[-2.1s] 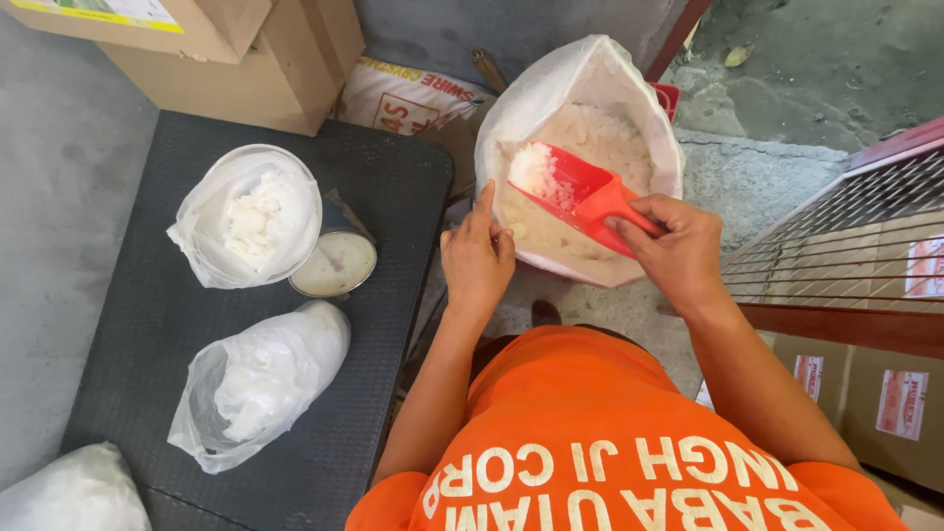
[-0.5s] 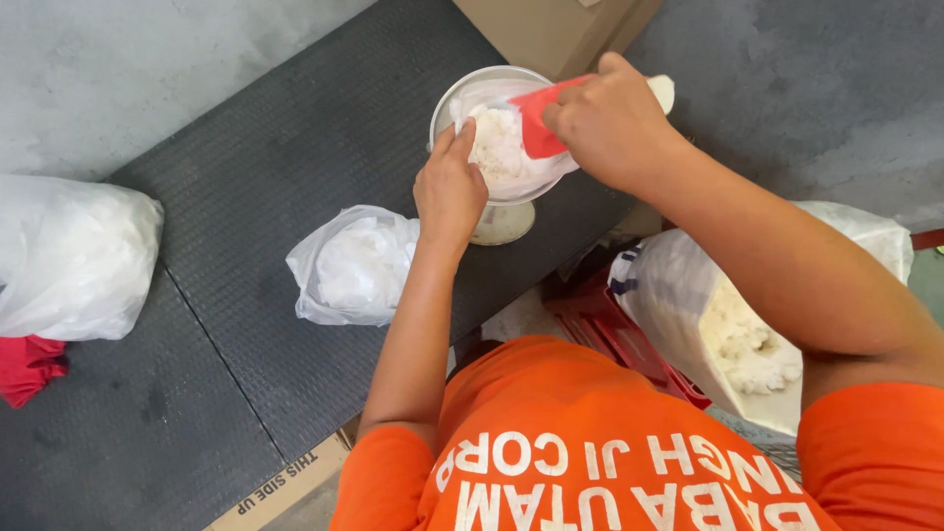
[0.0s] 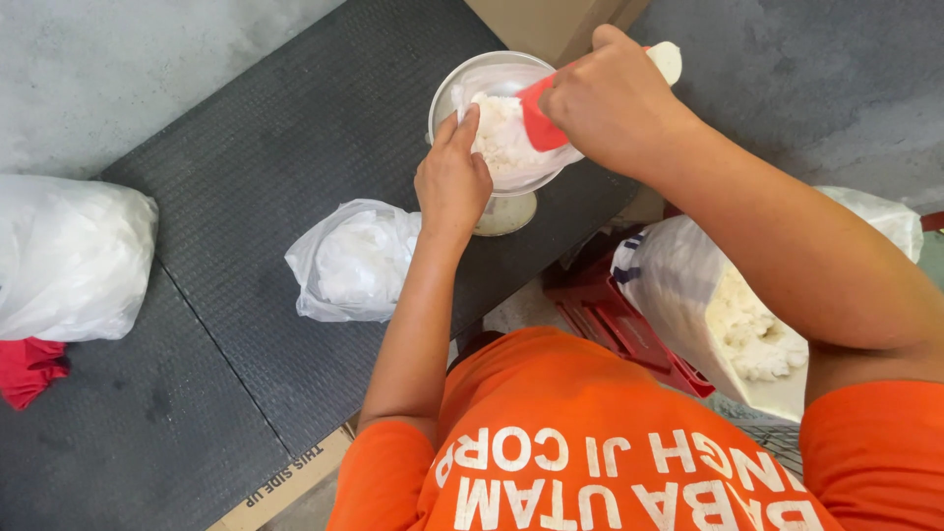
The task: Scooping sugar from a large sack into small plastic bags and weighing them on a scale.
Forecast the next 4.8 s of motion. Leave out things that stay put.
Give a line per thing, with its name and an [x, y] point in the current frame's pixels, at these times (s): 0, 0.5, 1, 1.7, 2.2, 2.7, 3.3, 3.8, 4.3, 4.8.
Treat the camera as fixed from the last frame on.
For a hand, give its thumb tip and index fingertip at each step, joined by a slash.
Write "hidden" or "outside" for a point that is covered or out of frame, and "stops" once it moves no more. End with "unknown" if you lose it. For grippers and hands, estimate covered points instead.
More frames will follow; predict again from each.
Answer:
red plastic scoop: [552, 109] [554, 96] [631, 136] [858, 306] [790, 304] [802, 280] [782, 254] [805, 255] [783, 281] [781, 305]
left hand: [472, 159]/[473, 107] [478, 154]/[477, 102] [509, 154]/[497, 105] [725, 270]/[744, 241] [710, 280]/[732, 247] [711, 282]/[737, 250] stops
right hand: [580, 113]/[587, 120] [580, 117]/[589, 117] [682, 157]/[704, 158] [882, 329]/[890, 320] [797, 326]/[816, 325] [798, 301]/[817, 297] [780, 270]/[797, 268] [805, 276]/[828, 272] [786, 300]/[798, 299] [794, 317]/[798, 316]

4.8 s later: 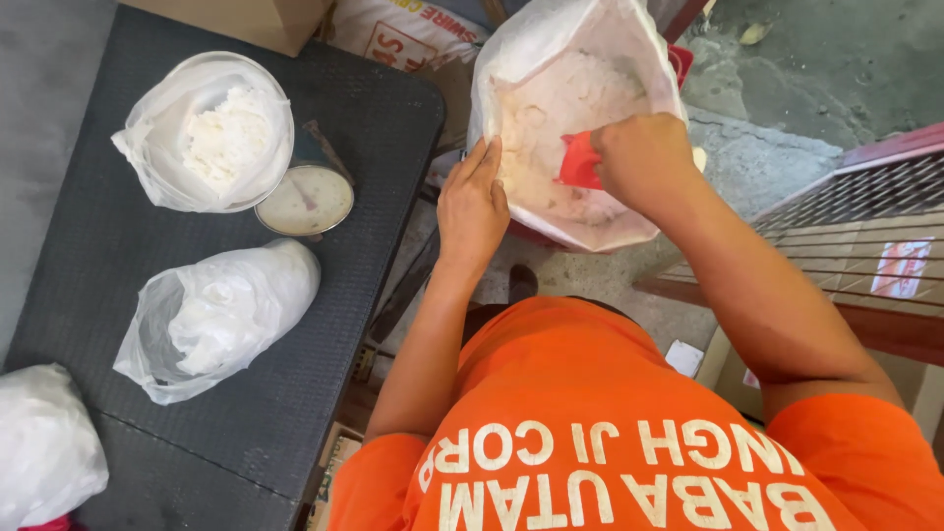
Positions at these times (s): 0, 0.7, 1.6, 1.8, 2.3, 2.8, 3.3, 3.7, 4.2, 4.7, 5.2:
red plastic scoop: [586, 159] [556, 185] [546, 187] [556, 178] [596, 160] [395, 137] [233, 124] [206, 132] [184, 152] [208, 131] [323, 83]
left hand: [493, 186]/[495, 142] [492, 188]/[496, 145] [490, 189]/[494, 144] [492, 190]/[496, 146] [499, 196]/[492, 150] [296, 198]/[256, 158] [223, 204]/[173, 171] [212, 214]/[159, 173] [214, 213]/[155, 171] [216, 210]/[153, 167] [247, 177]/[165, 136]
right hand: [602, 165]/[606, 161] [573, 190]/[583, 182] [561, 201]/[574, 190] [571, 196]/[584, 187] [624, 191]/[634, 189] [436, 155]/[454, 153] [269, 123]/[259, 102] [235, 120]/[241, 122] [219, 140]/[222, 138] [245, 113]/[256, 117] [375, 97]/[385, 83]

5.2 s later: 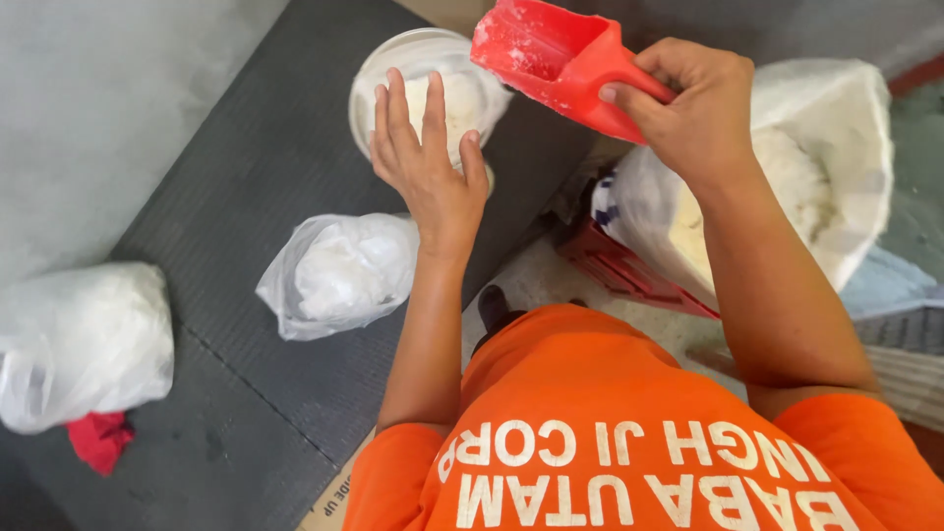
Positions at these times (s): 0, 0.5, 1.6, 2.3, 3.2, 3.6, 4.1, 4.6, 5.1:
red plastic scoop: [572, 69] [806, 161] [789, 195] [798, 190] [731, 228] [718, 226] [711, 219] [735, 225] [792, 211]
left hand: [469, 135]/[435, 79] [671, 200]/[695, 150] [670, 218]/[684, 179] [668, 216]/[685, 178] [663, 215]/[680, 180] [662, 214]/[681, 179] [663, 212]/[684, 174] [662, 214]/[682, 174] [623, 198]/[637, 155]
right hand: [616, 94]/[630, 83] [840, 196]/[859, 193] [791, 241]/[796, 233] [806, 235]/[805, 229] [751, 255]/[759, 243] [722, 249]/[737, 242] [725, 239]/[740, 229] [757, 251]/[770, 245] [827, 252]/[843, 245]

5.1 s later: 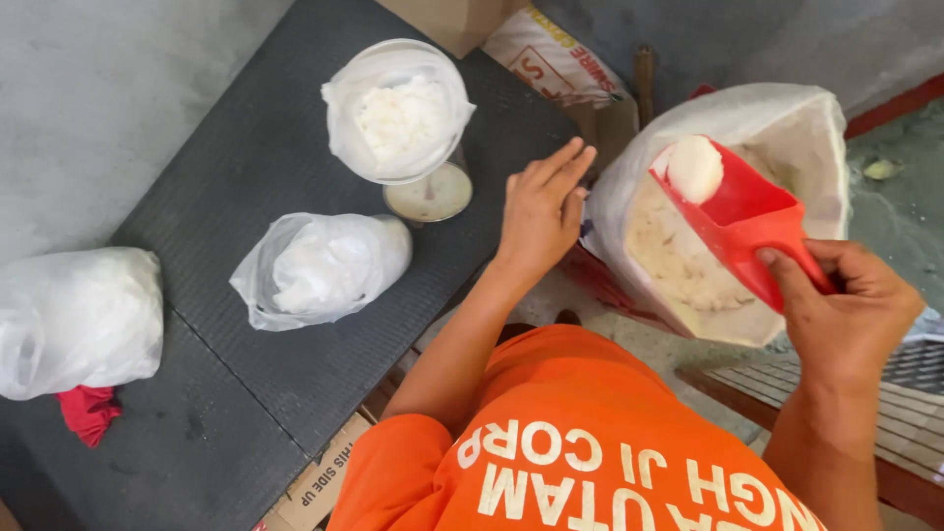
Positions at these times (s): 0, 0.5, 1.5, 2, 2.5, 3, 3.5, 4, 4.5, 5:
red plastic scoop: [742, 217] [558, 110] [396, 102] [399, 93] [388, 75] [395, 76] [519, 87] [762, 171] [778, 230] [730, 265]
left hand: [578, 196]/[591, 153] [375, 132]/[362, 79] [371, 145]/[343, 96] [369, 151]/[344, 99] [369, 151]/[343, 98] [369, 150]/[341, 97] [423, 143]/[397, 79] [601, 189]/[623, 135] [645, 247]/[674, 204] [620, 258]/[635, 252]
right hand: [773, 259]/[789, 253] [605, 129]/[624, 118] [412, 113]/[414, 92] [428, 105]/[436, 108] [419, 92]/[425, 90] [435, 102]/[444, 86] [555, 111]/[572, 107] [788, 215]/[808, 222] [799, 250]/[824, 246] [760, 274]/[760, 275]

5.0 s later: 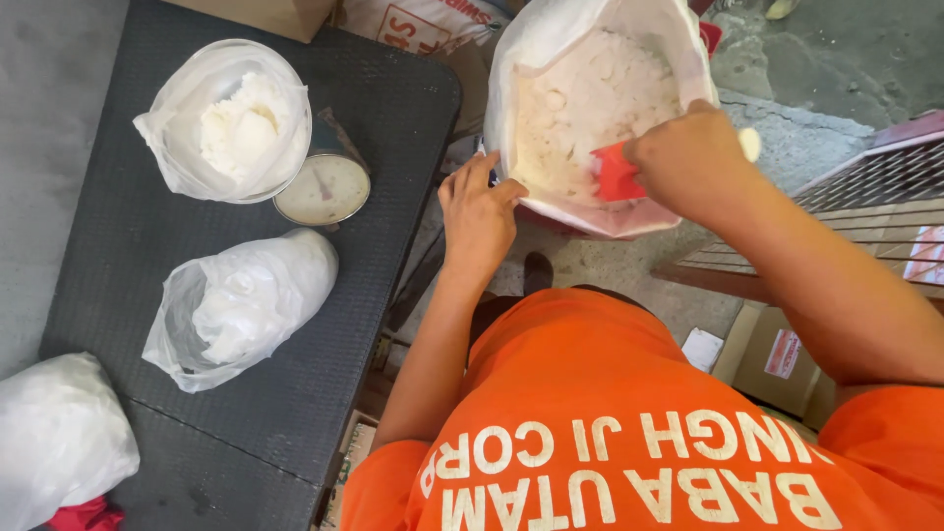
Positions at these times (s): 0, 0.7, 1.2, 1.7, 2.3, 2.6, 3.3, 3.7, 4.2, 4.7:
red plastic scoop: [621, 170] [603, 177] [584, 187] [558, 183] [592, 164] [625, 161] [608, 165] [597, 168] [599, 141] [561, 152]
left hand: [512, 200]/[524, 189] [507, 203]/[518, 196] [506, 205]/[517, 197] [502, 204]/[513, 198] [500, 201]/[511, 191] [503, 203]/[513, 194] [514, 214]/[523, 207] stops
right hand: [651, 170]/[652, 170] [627, 197]/[635, 194] [605, 210]/[617, 203] [581, 207]/[588, 195] [614, 188]/[631, 176] [650, 184]/[665, 175] [632, 190]/[649, 181] [623, 194]/[640, 178] [609, 165]/[629, 158] [565, 167]/[580, 159]

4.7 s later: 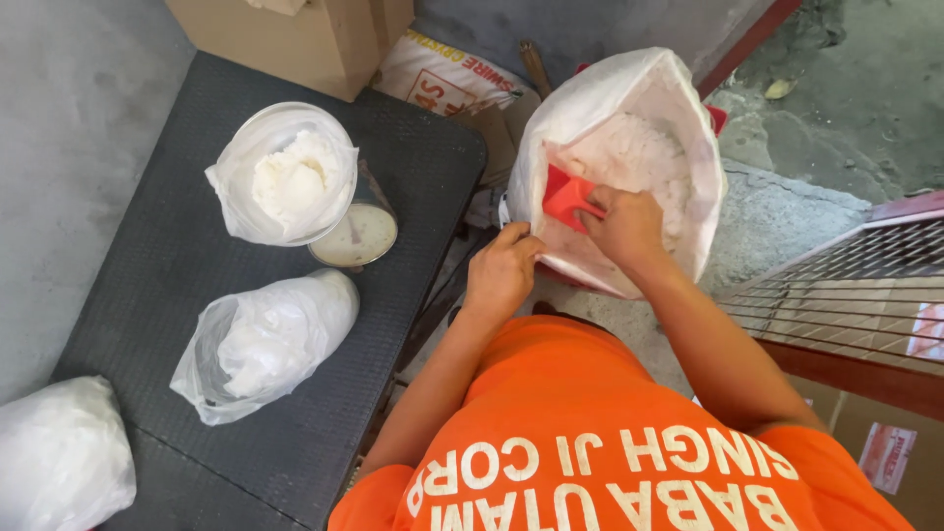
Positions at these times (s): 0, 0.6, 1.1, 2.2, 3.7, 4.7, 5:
red plastic scoop: [572, 198] [617, 213] [487, 168] [231, 186] [563, 137] [555, 207] [558, 198]
left hand: [534, 249]/[540, 248] [537, 251]/[533, 213] [353, 214]/[340, 190] [250, 216]/[217, 186] [449, 181]/[437, 140] [511, 222]/[522, 186] [514, 221]/[526, 185]
right hand: [576, 211]/[590, 204] [644, 245]/[654, 241] [533, 191]/[552, 190] [260, 165]/[258, 163] [609, 166]/[625, 164] [568, 226]/[578, 218] [573, 217]/[584, 212]

